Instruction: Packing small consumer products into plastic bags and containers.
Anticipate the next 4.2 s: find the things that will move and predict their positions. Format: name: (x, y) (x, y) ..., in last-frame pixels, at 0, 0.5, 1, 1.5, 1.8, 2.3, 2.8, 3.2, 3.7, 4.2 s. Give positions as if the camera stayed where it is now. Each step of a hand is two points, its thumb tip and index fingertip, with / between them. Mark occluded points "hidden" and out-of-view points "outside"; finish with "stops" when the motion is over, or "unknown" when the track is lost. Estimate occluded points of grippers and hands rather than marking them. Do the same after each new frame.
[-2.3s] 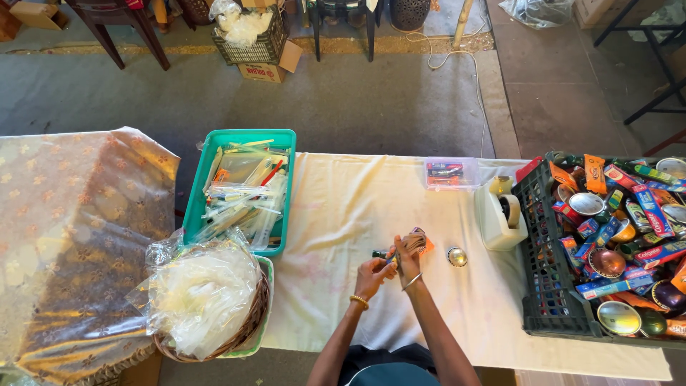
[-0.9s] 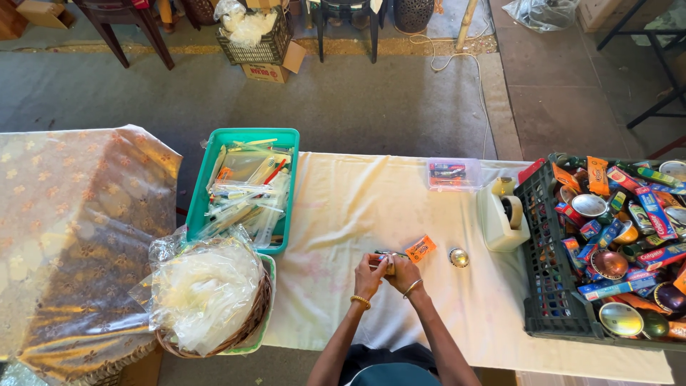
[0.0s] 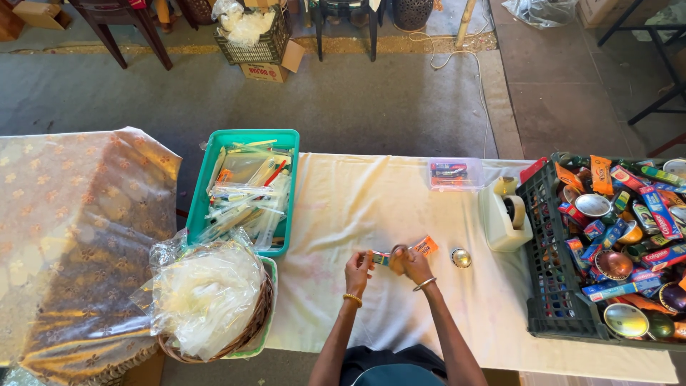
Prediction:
blue and red toothpaste box: (383, 259) (399, 262) (395, 243) (412, 254) (403, 241) (378, 251) (387, 266) (373, 257) stops
brown wiping cloth: (398, 259) (422, 252) (427, 251) (419, 253) (409, 255) (391, 263) (391, 269) (385, 270) (397, 274) (398, 264)
left hand: (368, 249)/(370, 252) (391, 265)/(389, 263) (381, 261)/(387, 271) (398, 266)/(399, 279) (394, 257)/(400, 272) (375, 258)/(358, 240) (384, 268)/(385, 249) (364, 253)/(354, 241) stops
right hand: (398, 252)/(401, 257) (425, 240)/(422, 254) (446, 241)/(421, 235) (439, 242)/(415, 236) (417, 249)/(406, 241) (392, 253)/(399, 245) (396, 252)/(389, 257) (385, 261)/(385, 264) (397, 257)/(389, 274) (399, 254)/(394, 262)

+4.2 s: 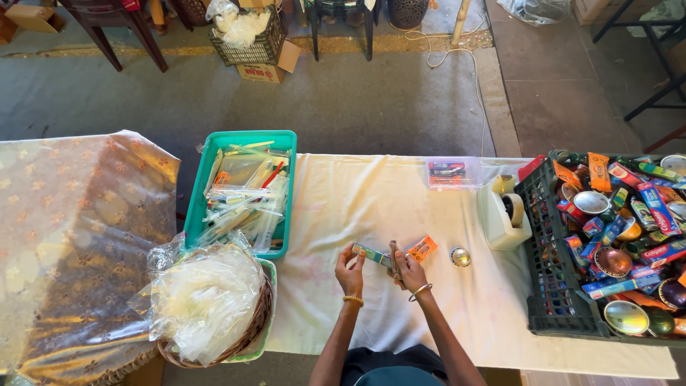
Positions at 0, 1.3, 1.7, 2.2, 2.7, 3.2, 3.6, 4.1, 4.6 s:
blue and red toothpaste box: (374, 255) (400, 242) (413, 265) (409, 268) (400, 243) (415, 254) (410, 264) (413, 259) (410, 265)
brown wiping cloth: (396, 262) (407, 248) (441, 245) (429, 249) (414, 254) (433, 244) (436, 242) (441, 238) (432, 246)
left hand: (365, 251)/(355, 242) (393, 261)/(389, 236) (413, 276)/(410, 263) (404, 274)/(404, 265) (394, 258)/(388, 242) (411, 278)/(411, 257) (406, 281)/(404, 260) (394, 261)/(410, 274) (395, 269)/(399, 276)
right hand: (397, 252)/(392, 259) (404, 244)/(392, 236) (435, 236)/(431, 239) (424, 243)/(418, 253) (445, 245)/(408, 239) (438, 234)/(426, 233) (435, 232)/(425, 234) (444, 233)/(426, 230) (423, 247)/(418, 246)

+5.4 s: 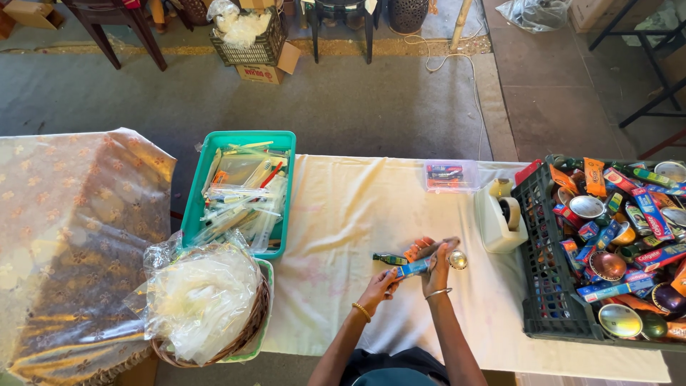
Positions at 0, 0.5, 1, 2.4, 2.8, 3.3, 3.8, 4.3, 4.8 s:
blue and red toothpaste box: (415, 267) (398, 252) (403, 253) (411, 261) (418, 274) (396, 255) (381, 260) (384, 267) (383, 276)
brown wiping cloth: (441, 250) (437, 253) (412, 256) (419, 257) (430, 257) (405, 259) (398, 268) (394, 272) (391, 276)
left hand: (396, 269)/(399, 284) (396, 268)/(392, 263) (400, 269)/(392, 261) (411, 283)/(401, 280) (411, 291)/(407, 295) (386, 259)/(382, 252) (377, 257)/(372, 245) (386, 268)/(386, 258) (387, 268)/(383, 266)
right hand: (447, 245)/(427, 239) (463, 252)/(442, 233) (411, 248)/(398, 246) (411, 249)/(411, 249) (441, 243)/(428, 248) (391, 265)/(398, 262) (387, 272)/(395, 257) (380, 285)/(390, 285) (384, 282)/(394, 271)

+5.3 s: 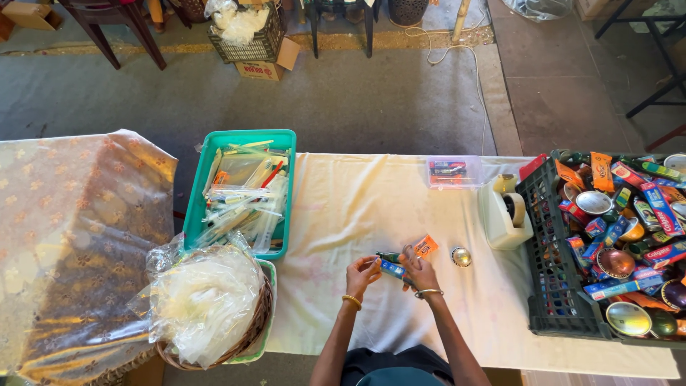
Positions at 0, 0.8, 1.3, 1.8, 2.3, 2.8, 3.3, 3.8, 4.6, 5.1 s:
blue and red toothpaste box: (393, 269) (361, 254) (350, 253) (347, 257) stops
small dark green bottle: (392, 256) (392, 256) (386, 267) (387, 268) (375, 268) (384, 273) (382, 268) (401, 270) (394, 272) (389, 272)
brown wiping cloth: (409, 262) (427, 247) (386, 270) (398, 258) (378, 262) (388, 278) (398, 264) (405, 261) (381, 263) (392, 277)
left hand: (378, 259)/(379, 256) (352, 258)/(347, 257) (354, 266)/(345, 254) (389, 268)/(391, 265) (375, 263)/(375, 259) (385, 268)/(384, 261) (377, 261)/(377, 266) (401, 273)/(397, 261) (373, 258)/(381, 277) (395, 281)/(384, 282)
right hand: (399, 256)/(405, 269) (421, 244)/(430, 243) (395, 276)/(390, 257) (397, 255)/(404, 253) (384, 271)/(379, 252) (392, 263)/(391, 272) (396, 261)/(397, 262) (421, 255)/(405, 266) (389, 267)/(385, 252) (395, 263)/(399, 275)

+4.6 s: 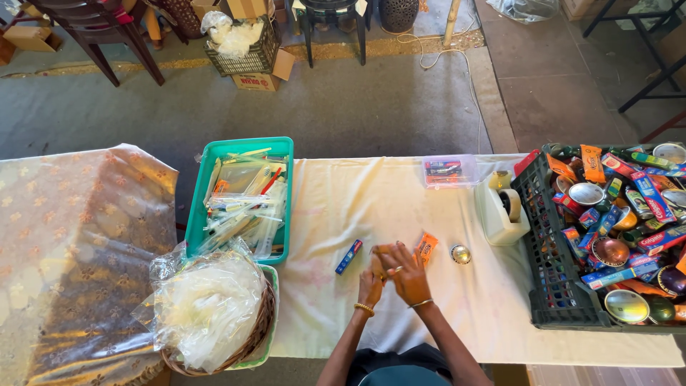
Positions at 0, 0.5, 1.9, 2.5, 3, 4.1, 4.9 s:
small dark green bottle: (394, 270) (389, 271) (390, 242) (394, 230) (391, 239) (392, 245) (394, 227)
brown wiping cloth: (382, 263) (394, 277) (404, 243) (420, 232) (410, 244) (411, 241) (427, 246)
left hand: (374, 258)/(382, 277) (397, 280)/(386, 282) (382, 238)/(384, 236) (373, 233)/(373, 226) (381, 235)/(380, 228) (382, 241)/(383, 234) (385, 237)/(386, 227)
right hand: (390, 267)/(385, 252) (396, 263)/(401, 275) (406, 231)/(411, 241) (431, 225)/(420, 222) (411, 233)/(413, 228) (410, 233)/(414, 227) (437, 238)/(423, 225)

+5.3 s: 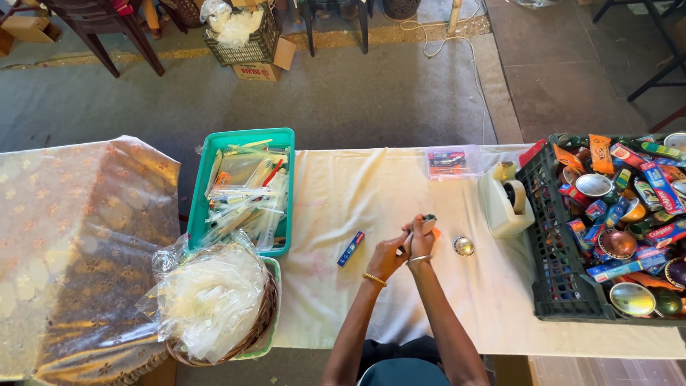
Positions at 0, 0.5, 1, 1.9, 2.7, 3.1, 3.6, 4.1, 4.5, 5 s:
small dark green bottle: (418, 231) (420, 242) (416, 227) (399, 235) (400, 236) (400, 237) (404, 241) (380, 248) (336, 240) (336, 240)
brown wiping cloth: (422, 228) (429, 225) (419, 229) (404, 246) (400, 242) (414, 240) (426, 230) (415, 252) (431, 229) (404, 255)
small orange packet: (435, 234) (435, 234) (435, 234) (435, 234) (435, 234) (435, 234) (435, 234) (435, 234) (422, 228) hidden
left hand: (406, 250)/(408, 228) (408, 246)/(407, 266) (406, 246)/(414, 249) (389, 239)/(377, 211) (398, 237)/(398, 230) (382, 231)/(382, 220) (389, 240)/(388, 237) (362, 245)/(359, 242) (342, 251)/(336, 250) (464, 326)/(500, 306)
right hand: (418, 216)/(416, 217) (448, 213)/(430, 224) (405, 223)/(410, 223) (394, 252)/(395, 251) (392, 245)/(403, 234) (409, 234)/(404, 236) (428, 216)/(420, 227) (412, 242)/(409, 247) (417, 239)/(436, 224) (409, 259)/(406, 248)

